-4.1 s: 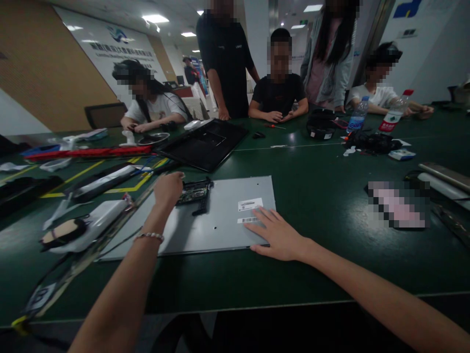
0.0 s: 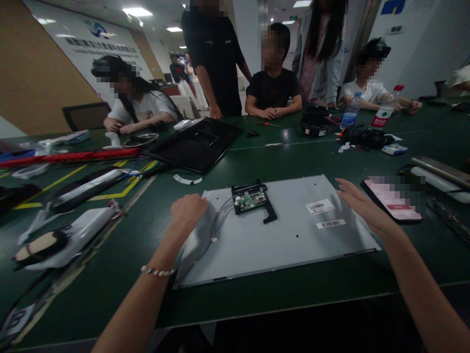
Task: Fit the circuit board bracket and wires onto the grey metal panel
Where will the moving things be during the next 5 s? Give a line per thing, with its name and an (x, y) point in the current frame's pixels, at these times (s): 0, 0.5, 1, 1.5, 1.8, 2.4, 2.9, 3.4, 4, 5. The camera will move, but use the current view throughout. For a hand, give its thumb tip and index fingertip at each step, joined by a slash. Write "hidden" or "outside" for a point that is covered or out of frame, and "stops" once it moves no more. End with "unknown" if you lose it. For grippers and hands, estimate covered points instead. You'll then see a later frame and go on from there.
grey metal panel: (273, 226) (282, 224) (282, 225) (283, 226) (285, 226) (290, 225) stops
black circuit board bracket with wires: (250, 200) (250, 200) (250, 200) (250, 200) (250, 200) (250, 200) (260, 191) (264, 191) (283, 206) (284, 213)
left hand: (205, 200)/(200, 206) (220, 192)/(213, 200) (215, 192)/(214, 193) (208, 188)/(209, 188) (210, 187)/(211, 187) (221, 192)/(220, 187) (251, 206)/(243, 179) (258, 215)/(254, 182) (273, 231)/(272, 193) (251, 206)/(251, 184)
right hand: (337, 190)/(337, 181) (338, 194)/(339, 182) (340, 193)/(340, 182) (347, 187)/(344, 180) (348, 187)/(346, 179) (339, 196)/(338, 183) (337, 197)/(336, 184) (336, 198)/(335, 185) (334, 197)/(333, 184) (298, 228)/(286, 191)

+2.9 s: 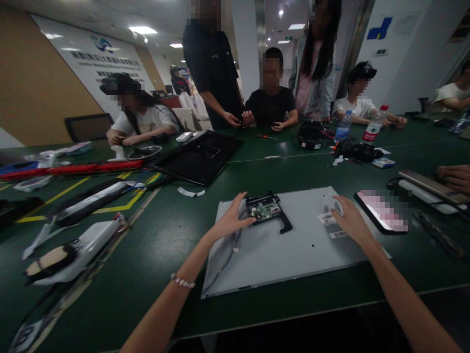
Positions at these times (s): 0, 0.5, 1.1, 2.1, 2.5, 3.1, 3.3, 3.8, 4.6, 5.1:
black circuit board bracket with wires: (265, 210) (269, 210) (285, 224) (285, 227) (286, 226) stops
short grey tape strip: (200, 193) (200, 193) (200, 193) (200, 193) (206, 191) (239, 196) (252, 198) (286, 203) stops
left hand: (254, 219)/(247, 193) (261, 228)/(257, 196) (275, 243)/(274, 207) (254, 219)/(253, 197) (210, 193)/(202, 192) (203, 192)/(203, 194) (226, 190)/(226, 194) (285, 204)/(287, 207) (282, 207)/(287, 207) (280, 206)/(289, 206)
right hand: (334, 209)/(332, 197) (333, 210)/(331, 198) (330, 210)/(329, 197) (298, 240)/(286, 205) (298, 240)/(286, 204) (298, 239)/(288, 202) stops

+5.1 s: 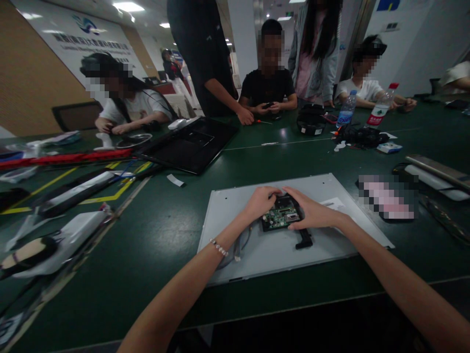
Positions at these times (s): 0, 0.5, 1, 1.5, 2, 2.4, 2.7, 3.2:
long grey tape strip: (175, 180) (175, 180) (170, 179) (177, 179) (219, 183) (249, 230) stops
left hand: (274, 195)/(284, 195) (257, 185)/(263, 186) (182, 188)/(181, 185) (180, 184)/(179, 186) (213, 184)/(213, 186) (248, 236)/(251, 236) (250, 243)/(255, 239) (241, 243)/(245, 228)
right hand: (291, 229)/(283, 187) (290, 211)/(283, 188) (290, 210)/(282, 190) (290, 208)/(282, 189) (291, 203)/(283, 185) (265, 237)/(250, 223) (260, 237)/(248, 226) (259, 238)/(253, 239)

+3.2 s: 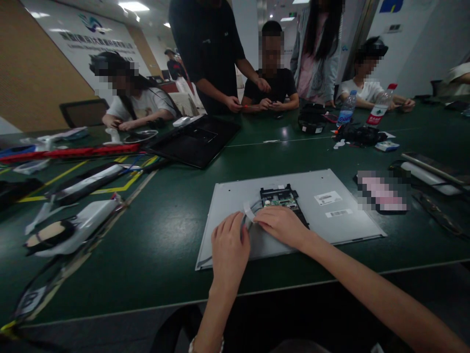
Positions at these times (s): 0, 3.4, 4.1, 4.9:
left hand: (243, 228)/(246, 215) (248, 214)/(252, 222) (277, 213)/(278, 197) (262, 196)/(262, 186)
right hand: (259, 223)/(253, 225) (303, 205)/(295, 209) (284, 190)/(276, 190) (289, 189)/(281, 180)

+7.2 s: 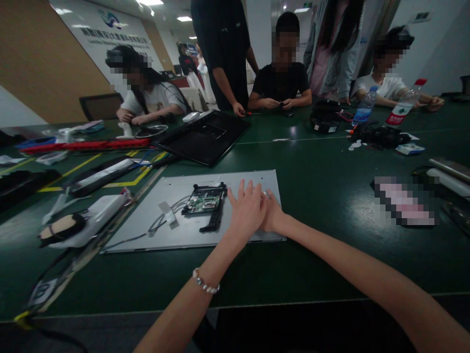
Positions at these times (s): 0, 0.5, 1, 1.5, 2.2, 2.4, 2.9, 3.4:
black circuit board bracket with wires: (206, 201) (206, 201) (198, 196) (192, 185) (192, 186) (192, 186) (192, 186) hidden
long grey tape strip: (168, 214) (168, 214) (168, 214) (168, 214) (156, 197) (159, 192) (191, 165) (187, 166)
left hand: (264, 198)/(261, 188) (253, 196)/(253, 187) (213, 201)/(212, 190) (207, 185)/(205, 181) (159, 206)/(160, 207) (157, 192)/(157, 195) (196, 173)/(194, 174) unknown
right hand: (247, 220)/(240, 197) (241, 216)/(236, 197) (233, 212)/(237, 194) stops

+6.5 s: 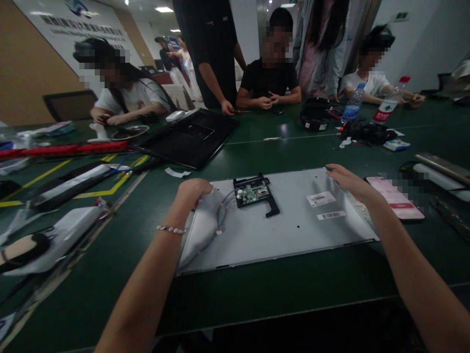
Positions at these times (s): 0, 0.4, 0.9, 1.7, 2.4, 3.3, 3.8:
grey metal panel: (275, 218) (283, 216) (289, 216) stops
black circuit board bracket with wires: (252, 193) (252, 193) (252, 193) (271, 191) (278, 199) (285, 204) (284, 206)
right hand: (327, 172)/(325, 167) (330, 172)/(331, 165) (329, 176)/(330, 167) (313, 189)/(312, 178) (359, 185)/(379, 162) (351, 184)/(355, 163) (310, 200)/(305, 185)

